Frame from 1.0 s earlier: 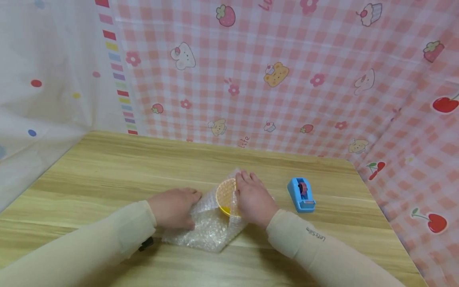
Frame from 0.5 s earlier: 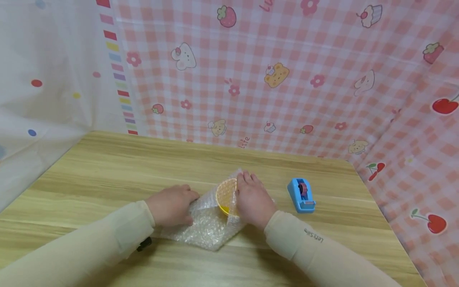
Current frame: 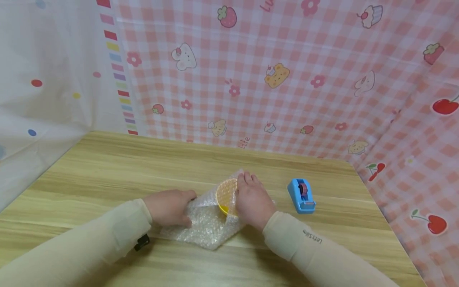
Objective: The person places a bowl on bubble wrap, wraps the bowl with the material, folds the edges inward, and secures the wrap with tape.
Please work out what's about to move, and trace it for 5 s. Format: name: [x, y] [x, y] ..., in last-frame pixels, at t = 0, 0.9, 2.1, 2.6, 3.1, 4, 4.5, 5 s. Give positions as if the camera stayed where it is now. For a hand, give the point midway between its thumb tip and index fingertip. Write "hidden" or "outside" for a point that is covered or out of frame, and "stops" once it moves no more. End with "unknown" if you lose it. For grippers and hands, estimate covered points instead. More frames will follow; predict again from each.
clear bubble wrap sheet: [214, 217] [215, 216] [218, 214] [221, 213] [225, 212] [228, 212] stops
left hand: [194, 213] [192, 213] [205, 194] [211, 191] [217, 187] [224, 184] [229, 182] [233, 182]

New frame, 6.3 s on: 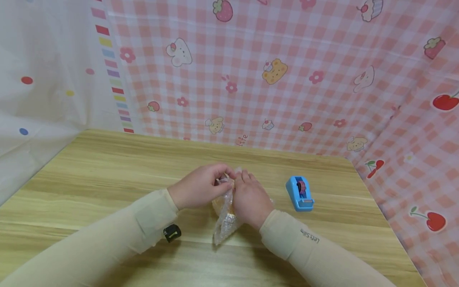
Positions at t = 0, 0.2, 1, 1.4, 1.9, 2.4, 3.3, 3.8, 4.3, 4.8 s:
clear bubble wrap sheet: [227, 210] [227, 210] [228, 210] [231, 209] [234, 205] [235, 204] stops
yellow bowl: [229, 199] [229, 198] [230, 198] [232, 198] [235, 197] stops
left hand: [233, 180] [234, 180] [230, 183] [234, 190] [235, 194] [233, 188] [235, 188] unknown
right hand: [234, 179] [235, 181] [236, 185] [238, 187] [241, 183] [239, 180] [240, 180] [240, 180] [244, 178] [252, 175]

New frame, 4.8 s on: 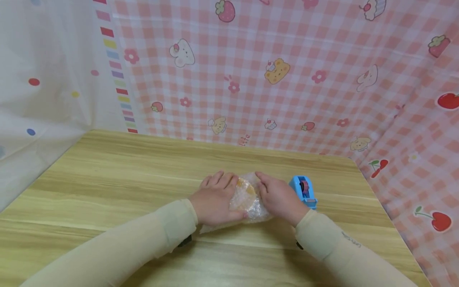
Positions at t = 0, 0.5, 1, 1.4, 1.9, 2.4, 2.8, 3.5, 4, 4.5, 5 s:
right hand: [254, 175] [262, 173] [279, 173] [292, 176] [301, 180] [308, 189] [307, 192] [305, 194] stops

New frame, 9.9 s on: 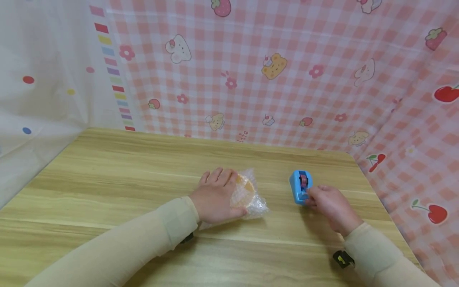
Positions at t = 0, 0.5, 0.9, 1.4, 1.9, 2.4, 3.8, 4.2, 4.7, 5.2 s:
right hand: [303, 191] [307, 197] [306, 203] stops

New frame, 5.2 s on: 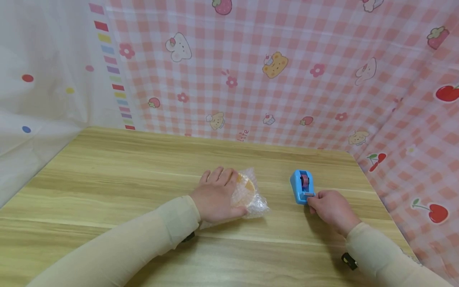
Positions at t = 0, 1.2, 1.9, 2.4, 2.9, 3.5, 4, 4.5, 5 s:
strip of clear tape: [308, 198] [308, 199] [308, 202] [303, 204] [296, 202] [288, 196] [275, 192] [256, 191] [245, 189]
right hand: [306, 203] [306, 204] [305, 205] [300, 202] [294, 198] [288, 198] [275, 193] [258, 191] [249, 190]

